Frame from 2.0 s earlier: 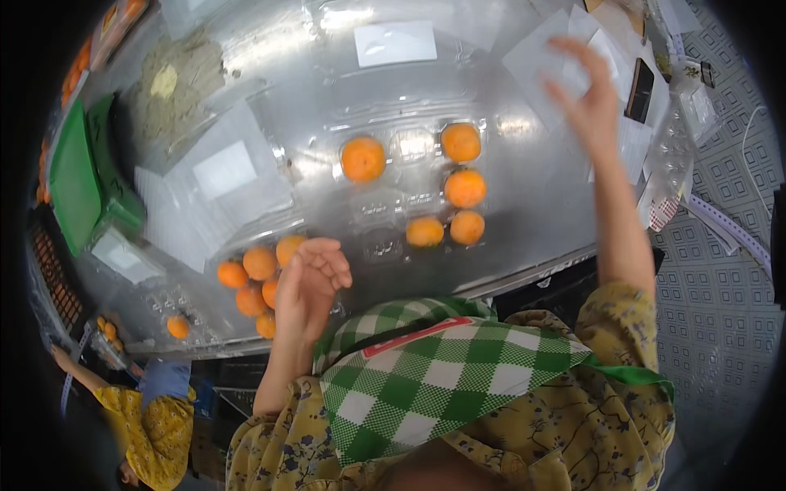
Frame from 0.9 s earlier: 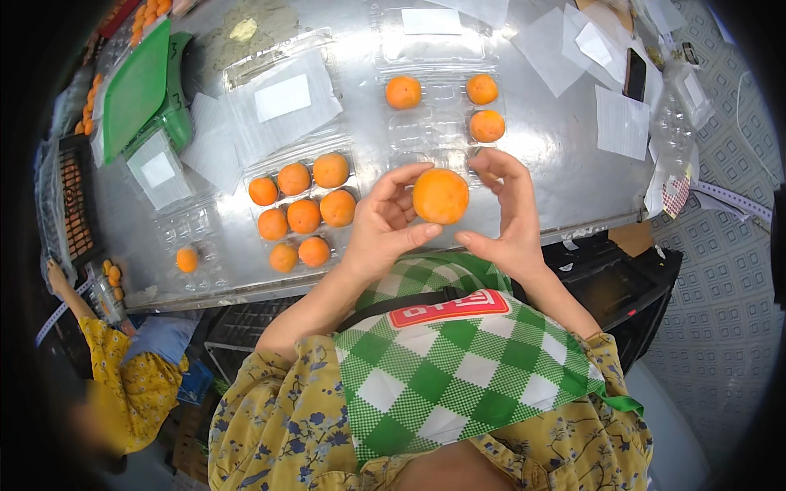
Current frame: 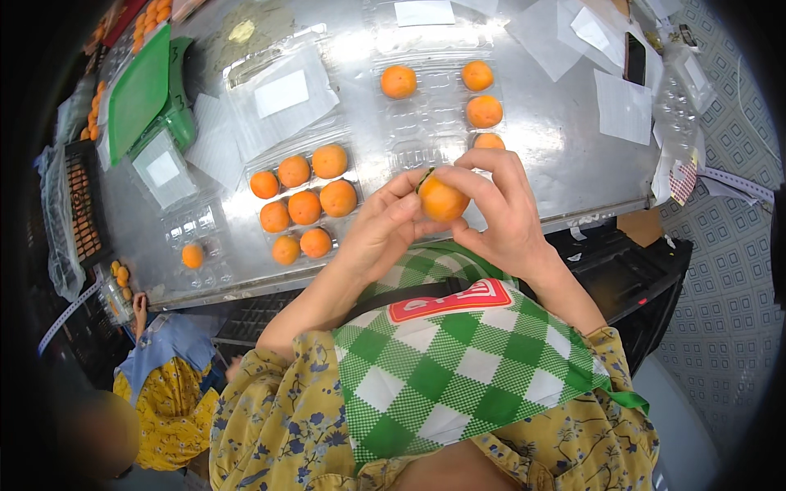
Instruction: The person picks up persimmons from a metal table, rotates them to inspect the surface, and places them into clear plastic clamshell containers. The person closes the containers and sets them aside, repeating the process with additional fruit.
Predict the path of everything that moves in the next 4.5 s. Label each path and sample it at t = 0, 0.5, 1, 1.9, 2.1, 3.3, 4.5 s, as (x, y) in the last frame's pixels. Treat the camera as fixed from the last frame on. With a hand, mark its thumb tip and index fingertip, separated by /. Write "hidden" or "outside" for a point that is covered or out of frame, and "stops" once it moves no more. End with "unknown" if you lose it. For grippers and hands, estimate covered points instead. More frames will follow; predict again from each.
orange persimmon: (443, 196) (439, 192) (465, 188) (442, 189) (434, 191) (401, 116) (409, 153)
left hand: (413, 191)/(442, 172) (434, 230)/(424, 162) (414, 223)/(396, 143) (430, 205)/(432, 166) (421, 201)/(428, 167) (376, 181)/(371, 155) (372, 185)/(370, 159)
right hand: (459, 215)/(448, 169) (467, 195)/(438, 190) (472, 222)/(453, 154) (442, 209)/(442, 162) (433, 218)/(443, 161) (415, 135)/(403, 104) (484, 86)/(480, 58)

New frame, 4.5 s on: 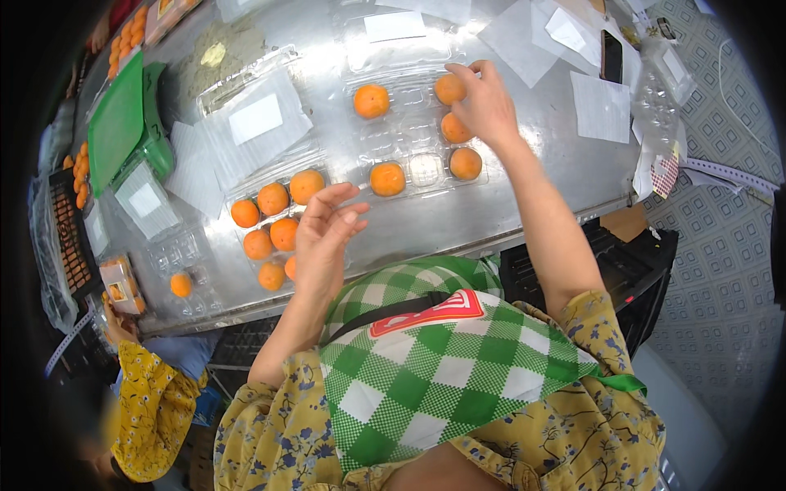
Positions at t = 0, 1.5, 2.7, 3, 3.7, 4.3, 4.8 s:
clear plastic clamshell container: (409, 106) (409, 106) (409, 106) (409, 106) (409, 106) (409, 106) (422, 135)
orange persimmon: (387, 179) (387, 179) (387, 179) (387, 179) (387, 179) (387, 179) (414, 187)
yellow-orange persimmon: (451, 88) (392, 213) (367, 240) (374, 254) (389, 256) (371, 266) (353, 254)
large orange persimmon: (457, 128) (457, 128) (406, 214) (422, 227) (420, 230) (404, 227) (413, 217)
left hand: (350, 213)/(347, 185) (372, 215)/(388, 182) (415, 251)/(398, 178) (401, 233)/(398, 195) (417, 260)/(413, 204) (391, 241)/(395, 196) (397, 262)/(386, 194)
right hand: (458, 100)/(453, 71) (471, 142)/(473, 107) (424, 204)/(401, 200) (434, 192)/(419, 182) (426, 187)/(399, 168) (418, 250)/(396, 195) (438, 187)/(397, 200)

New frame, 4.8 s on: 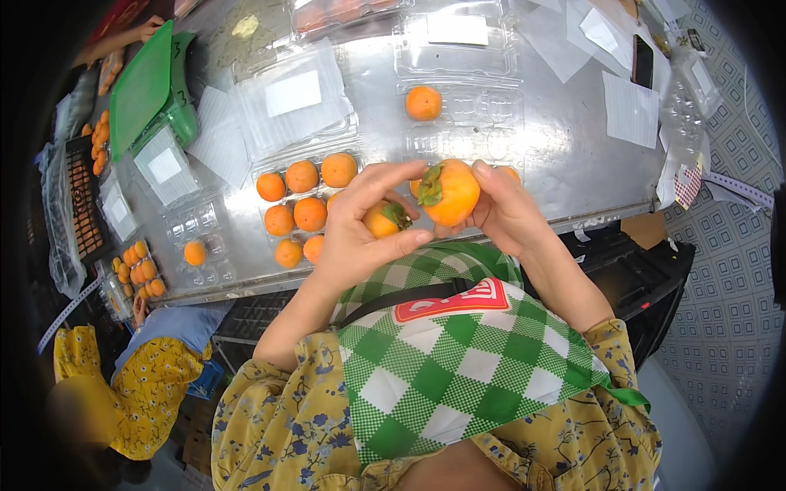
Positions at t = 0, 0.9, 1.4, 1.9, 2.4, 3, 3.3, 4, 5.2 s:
clear plastic clamshell container: (461, 113) (522, 118) (544, 121) stops
orange persimmon: (445, 168) (475, 184) (492, 188) stops
yellow-orange persimmon: (387, 220) (401, 240) (411, 241) (413, 247) stops
large orange persimmon: (448, 191) (431, 204) (432, 196) (445, 200) (444, 200) (444, 200) (446, 200) (438, 201) (449, 208)
left hand: (428, 237)/(423, 166) (411, 223)/(427, 176) (382, 179)/(440, 184) (420, 216)/(442, 175) (423, 216)/(441, 171) (413, 219)/(447, 174) (421, 220)/(444, 170) (399, 212)/(440, 175) (411, 208)/(451, 182)
right hand: (476, 163)/(431, 176) (563, 150)/(561, 157) (534, 162)/(541, 124) (466, 229)/(444, 159) (453, 214)/(442, 159) (464, 222)/(446, 159) (456, 222)/(441, 162) (463, 232)/(442, 163) (461, 249)/(466, 226)

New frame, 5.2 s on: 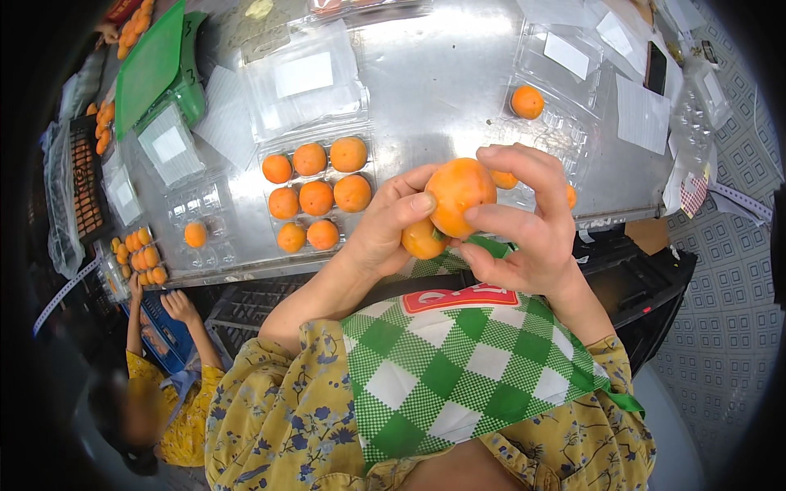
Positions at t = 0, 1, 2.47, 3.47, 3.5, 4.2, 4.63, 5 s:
yellow-orange persimmon: (424, 237) (425, 235) (407, 203) (399, 209) (398, 208) (412, 228) (420, 234) (415, 223)
large orange persimmon: (461, 196) (462, 198) (457, 182) (479, 166) (478, 166) (462, 172) (457, 172) (456, 167)
left hand: (425, 192)/(465, 169) (436, 186)/(460, 179) (456, 217)/(444, 149) (426, 185)/(426, 160) (427, 188)/(424, 156) (429, 186)/(434, 147) (436, 192)/(439, 146) (445, 196)/(431, 141)
right hand: (473, 237)/(482, 213) (469, 227)/(463, 169) (501, 165)/(476, 163) (510, 155)/(462, 148) (512, 149)/(458, 150) (458, 201)/(472, 144) (454, 200)/(467, 142) (463, 199)/(463, 135)

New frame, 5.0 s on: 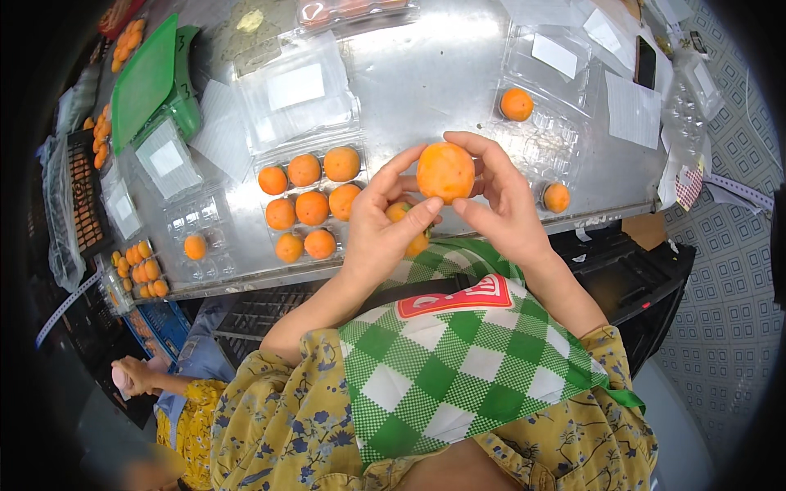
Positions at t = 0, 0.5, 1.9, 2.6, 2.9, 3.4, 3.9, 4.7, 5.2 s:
yellow-orange persimmon: (408, 230) (406, 228) (424, 243) (445, 260) (444, 259) (439, 249) (429, 252) (427, 244) (428, 244)
large orange persimmon: (446, 173) (449, 175) (506, 184) (499, 210) (494, 214) (489, 215) (475, 215) stops
left hand: (436, 202)/(421, 148) (444, 207)/(423, 150) (445, 205)/(445, 162) (473, 219)/(482, 180) (473, 225)/(482, 183) (472, 222)/(480, 182) (453, 212)/(472, 193) (460, 218)/(466, 188) (460, 219)/(468, 189)
right hand: (453, 205)/(452, 142) (461, 195)/(451, 144) (482, 211)/(523, 158) (474, 238)/(520, 185) (491, 242)/(516, 185) (494, 231)/(502, 183) (466, 239)/(484, 186) (464, 230)/(485, 184) (463, 233)/(481, 186)

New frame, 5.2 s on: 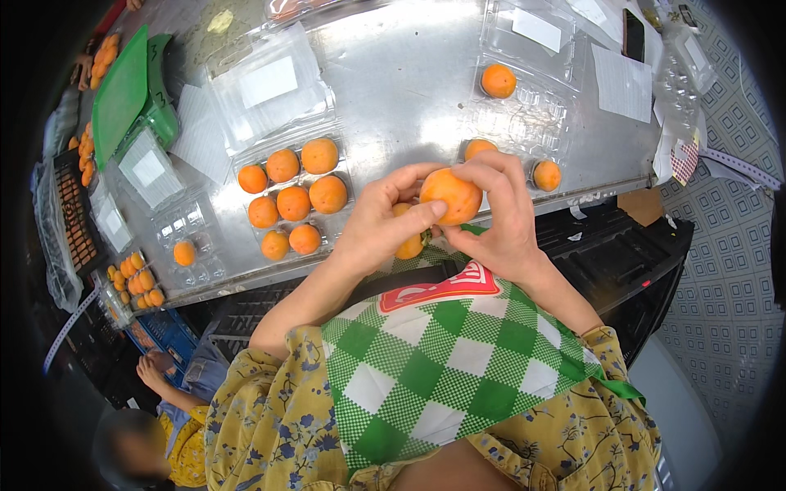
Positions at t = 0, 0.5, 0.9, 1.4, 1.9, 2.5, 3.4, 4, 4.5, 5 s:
yellow-orange persimmon: (409, 233) (359, 231) (300, 250) (304, 254) (302, 271) (316, 259) (330, 240) (323, 234) (249, 211) hidden
large orange persimmon: (451, 196) (405, 181) (365, 197) (346, 229) (342, 232) (335, 234) (333, 240) stops
left hand: (441, 204)/(448, 172) (358, 184)/(373, 166) (293, 238)/(295, 208) (322, 262)/(293, 234) (319, 277)/(287, 261) (332, 267)/(294, 248) (349, 262)/(295, 220) (339, 262)/(283, 212) (232, 222)/(247, 200) unknown
right hand: (447, 218)/(460, 168) (410, 203)/(407, 158) (374, 213)/(360, 177) (362, 239)/(339, 214) (358, 236)/(334, 219) (351, 247)/(320, 217) (358, 254)/(315, 211) (349, 218)/(319, 196) (406, 190)/(391, 167) (390, 174)/(377, 155)

